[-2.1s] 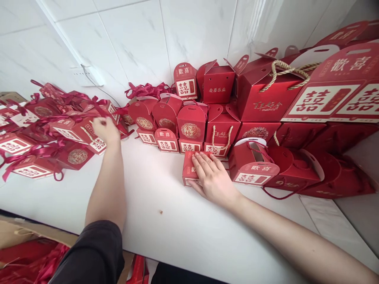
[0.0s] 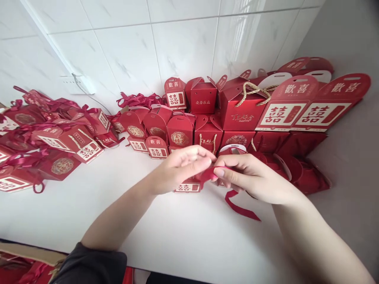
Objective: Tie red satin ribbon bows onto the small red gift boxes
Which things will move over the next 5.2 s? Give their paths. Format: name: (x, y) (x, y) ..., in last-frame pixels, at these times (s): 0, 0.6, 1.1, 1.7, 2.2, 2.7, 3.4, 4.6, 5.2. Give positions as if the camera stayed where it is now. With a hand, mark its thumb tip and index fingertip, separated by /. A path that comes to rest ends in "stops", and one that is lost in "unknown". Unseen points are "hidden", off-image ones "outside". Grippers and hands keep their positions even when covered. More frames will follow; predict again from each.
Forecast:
red satin ribbon: (210, 171) (211, 170) (204, 163) (192, 160) (189, 165) (192, 186) (220, 166) (185, 166) (196, 181)
left hand: (212, 161)/(215, 163) (190, 181)/(177, 179) (167, 167)/(155, 184) (194, 164)/(205, 145) (185, 146)/(193, 131) (192, 149)/(195, 129) (194, 192)/(217, 200) (189, 145)/(202, 147) (192, 148)/(199, 137)
right hand: (216, 172)/(224, 186) (235, 160)/(251, 170) (248, 157)/(264, 169) (200, 163)/(193, 163) (191, 180)/(182, 188) (206, 246)/(191, 253) (282, 116)/(260, 133) (194, 175)/(191, 187) (202, 203)/(201, 211)

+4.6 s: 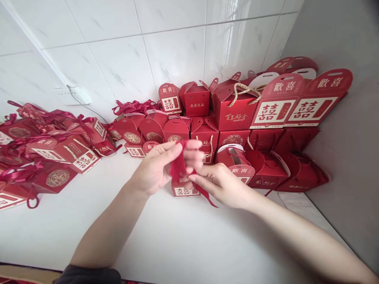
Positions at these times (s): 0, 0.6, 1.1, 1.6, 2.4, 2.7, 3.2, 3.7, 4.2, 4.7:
red satin ribbon: (182, 168) (194, 182) (218, 154) (224, 203) (217, 210) (217, 211) (217, 211) (216, 211) (217, 212) (199, 176)
left hand: (185, 147)/(197, 148) (188, 150)/(194, 138) (182, 180)/(179, 189) (191, 197)/(189, 196) (185, 182)/(186, 177) (191, 180)/(193, 176) (190, 181)/(189, 181) (193, 166)/(183, 178) (193, 171)/(187, 179) (182, 155)/(182, 161)
right hand: (192, 176)/(189, 189) (201, 204)/(201, 213) (283, 132)/(277, 128) (259, 212)/(233, 182) (195, 180)/(196, 199) (197, 180)/(201, 197) (202, 178)/(208, 195) (197, 178)/(207, 192) (200, 177)/(206, 191) (192, 171)/(188, 175)

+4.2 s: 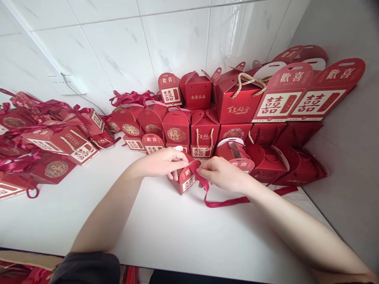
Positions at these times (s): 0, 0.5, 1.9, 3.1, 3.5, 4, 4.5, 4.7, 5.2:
small red gift box: (185, 177) (182, 174) (185, 179) (187, 176) (184, 180) (185, 183) (190, 188) (190, 192) (187, 191)
red satin ribbon: (214, 204) (198, 170) (208, 190) (196, 189) (199, 191) (202, 192) (213, 211) (183, 183) (191, 181)
left hand: (192, 164)/(186, 172) (181, 147)/(181, 154) (185, 151)/(180, 160) (153, 147)/(153, 147) (178, 170)/(170, 170) (174, 175)/(162, 171) (177, 195)/(169, 185) (182, 195)/(170, 190) (176, 189)/(173, 180)
right hand: (199, 171)/(204, 184) (191, 164)/(187, 168) (188, 164)/(185, 174) (204, 164)/(216, 179) (200, 174)/(211, 185) (195, 172)/(196, 173) (199, 177)/(205, 174) (193, 184)/(200, 173) (194, 180)/(197, 176)

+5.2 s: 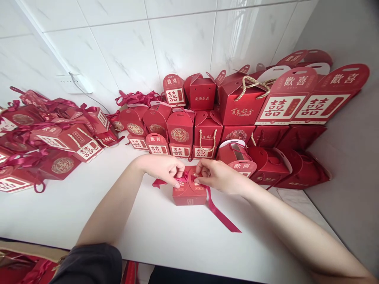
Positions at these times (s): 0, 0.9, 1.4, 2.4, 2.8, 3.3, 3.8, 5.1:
small red gift box: (190, 189) (186, 185) (185, 186) (180, 182) (182, 184) (185, 179) (193, 176) (190, 181)
red satin ribbon: (194, 180) (185, 169) (187, 170) (167, 142) (182, 135) (200, 129) (176, 123) (194, 131)
left hand: (179, 187)/(176, 179) (158, 147)/(161, 150) (183, 147)/(180, 139) (179, 107)/(173, 113) (181, 161)/(181, 157) (188, 128)/(189, 128) (179, 111)/(180, 112) (201, 119)/(194, 123)
right hand: (197, 180)/(200, 175) (209, 154)/(210, 155) (204, 138)/(210, 126) (167, 146)/(177, 150) (184, 131)/(188, 132) (205, 109)/(211, 113) (209, 105)/(217, 110) (199, 112)/(203, 120)

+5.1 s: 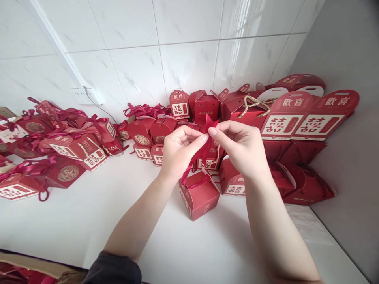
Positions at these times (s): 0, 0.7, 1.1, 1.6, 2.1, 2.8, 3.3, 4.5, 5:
small red gift box: (200, 195) (200, 196) (203, 195) (206, 196) (208, 196) (210, 203) (211, 205) (212, 206) (212, 209)
red satin ribbon: (203, 146) (207, 149) (205, 151) (209, 153) (218, 145) (216, 150) (218, 149) (213, 152) (208, 157)
left hand: (209, 136)/(203, 138) (198, 180)/(205, 149) (201, 205)/(211, 163) (205, 207)/(211, 185) (206, 209)/(214, 182) (206, 215)/(223, 188) (205, 221)/(215, 202) (211, 210)/(215, 205) (213, 208)/(213, 207)
right hand: (209, 130)/(211, 136) (213, 136)/(216, 140) (207, 140)/(213, 148) (214, 136)/(221, 145) (234, 123)/(229, 136) (223, 122)/(225, 134) (226, 121)/(230, 134) (219, 128)/(225, 142) (210, 129)/(211, 134)

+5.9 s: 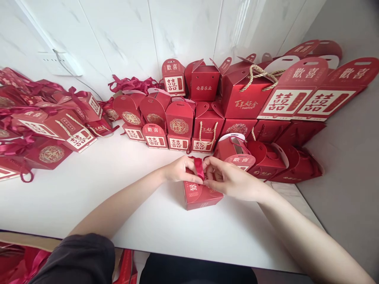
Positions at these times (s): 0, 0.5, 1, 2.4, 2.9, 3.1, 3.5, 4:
small red gift box: (202, 192) (203, 193) (203, 192) hidden (205, 186) (205, 185) (202, 190) (200, 191)
red satin ribbon: (199, 168) (199, 167) (197, 167) (183, 163) (189, 181) (189, 182) (182, 184) (181, 185)
right hand: (207, 183)/(205, 176) (206, 176)/(204, 174) (202, 173)/(205, 175) (189, 174)/(179, 165) (154, 187)/(147, 192) (154, 189)/(148, 192) (201, 159)/(203, 167) (201, 173)/(212, 176)

